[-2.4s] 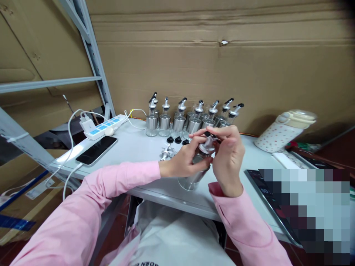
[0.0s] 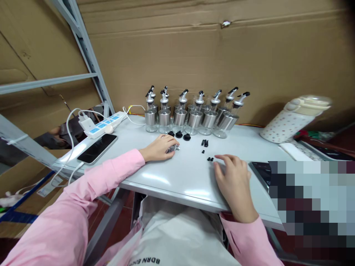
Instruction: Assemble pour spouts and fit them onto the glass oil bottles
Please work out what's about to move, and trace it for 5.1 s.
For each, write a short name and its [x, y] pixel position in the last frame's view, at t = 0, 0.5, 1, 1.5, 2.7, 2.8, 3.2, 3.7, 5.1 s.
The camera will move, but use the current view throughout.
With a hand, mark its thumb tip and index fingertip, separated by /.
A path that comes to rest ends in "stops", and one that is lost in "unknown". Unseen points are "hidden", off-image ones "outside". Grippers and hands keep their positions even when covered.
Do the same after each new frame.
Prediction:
silver pour spout: hidden [180, 148] [179, 148] [183, 152] [192, 165] stops
small black spout tip cap: [203, 151] [204, 152] [200, 155] [196, 168] [202, 160] stops
left hand: [174, 152]/[179, 147] [182, 155]/[181, 154] [183, 155]/[186, 151] [184, 160]/[189, 154] [190, 176]/[192, 168] stops
right hand: [217, 163]/[215, 158] [197, 164]/[198, 154] [198, 163]/[196, 157] [201, 167]/[193, 163] [206, 163]/[200, 160] stops

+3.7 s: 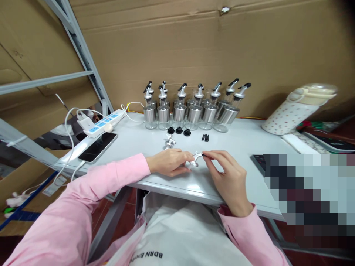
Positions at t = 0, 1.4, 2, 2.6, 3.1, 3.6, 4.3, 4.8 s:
left hand: [189, 171]/[193, 164] [189, 171]/[192, 163] [189, 170]/[193, 162] [190, 173]/[193, 164] [189, 169]/[194, 160] [173, 132]/[175, 128] [170, 134]/[173, 134] [167, 135]/[171, 131]
right hand: [207, 158]/[202, 155] [207, 159]/[201, 153] [198, 163]/[200, 153] [199, 166]/[197, 155] [198, 164]/[200, 151] stops

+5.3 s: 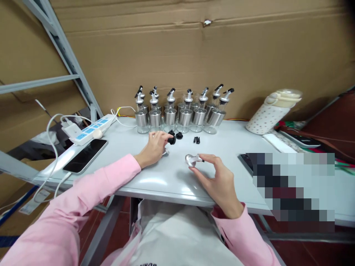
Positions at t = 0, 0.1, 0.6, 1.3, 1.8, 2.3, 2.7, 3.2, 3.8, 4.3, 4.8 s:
silver pour spout: [192, 160] [195, 159] [197, 159] [193, 159] [194, 160] [192, 159] [192, 160] [189, 161] [189, 160] [185, 155] [185, 159]
black ribbed stopper: [172, 140] [178, 146] [186, 159] [184, 159] [184, 161] [184, 161] [183, 161] [187, 160] [186, 159] [184, 161] [184, 164]
left hand: [163, 142]/[171, 137] [166, 146]/[177, 144] [180, 159]/[186, 152] [180, 164]/[181, 159] [181, 167]/[182, 161] [182, 168]/[182, 162] [182, 168]/[180, 163] [181, 164]/[181, 160] [181, 162]/[182, 159] [181, 168]/[179, 158] [179, 171]/[185, 156]
right hand: [194, 166]/[199, 159] [196, 164]/[203, 157] [197, 166]/[207, 159] [189, 166]/[198, 161] [189, 168]/[197, 162] [189, 166]/[196, 160] [187, 167]/[196, 161] [189, 164]/[186, 173] [187, 164]/[187, 165] [187, 167]/[186, 161] [188, 170]/[187, 162]

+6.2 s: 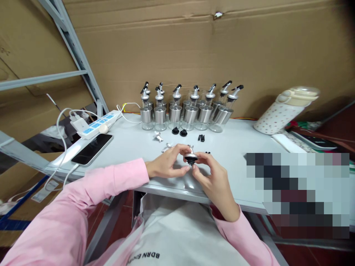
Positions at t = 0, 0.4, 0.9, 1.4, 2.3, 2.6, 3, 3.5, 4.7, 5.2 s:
silver pour spout: [191, 154] [191, 151] [189, 153] [189, 151] [183, 148] [183, 149] stops
black ribbed stopper: [191, 160] [190, 158] [190, 159] [189, 158] [180, 153] [180, 154] [178, 153] [178, 153] [177, 155] [175, 153]
small black spout lever: [200, 137] [200, 137] [200, 137] [200, 137] [199, 137] [198, 138] [190, 153] [186, 141] [189, 145] [187, 146]
left hand: [187, 168]/[190, 153] [189, 164]/[194, 154] [192, 167]/[198, 154] [192, 167]/[197, 154] [183, 155]/[186, 153] [186, 156]/[186, 154] [187, 155]/[185, 152] [185, 154]/[185, 151] [185, 158]/[187, 135] [184, 154]/[187, 136]
right hand: [194, 165]/[193, 157] [192, 165]/[191, 153] [196, 163]/[190, 150] [194, 163]/[189, 155] [199, 139]/[198, 139] [200, 137]/[198, 139] [195, 151]/[193, 152] [188, 147]/[184, 143] [191, 147]/[185, 141] [189, 149]/[186, 142]

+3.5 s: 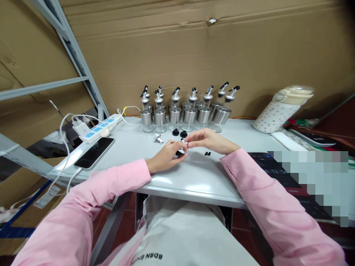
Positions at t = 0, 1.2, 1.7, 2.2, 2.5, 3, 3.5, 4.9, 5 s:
left hand: [185, 155]/[186, 152] [186, 159]/[187, 136] stops

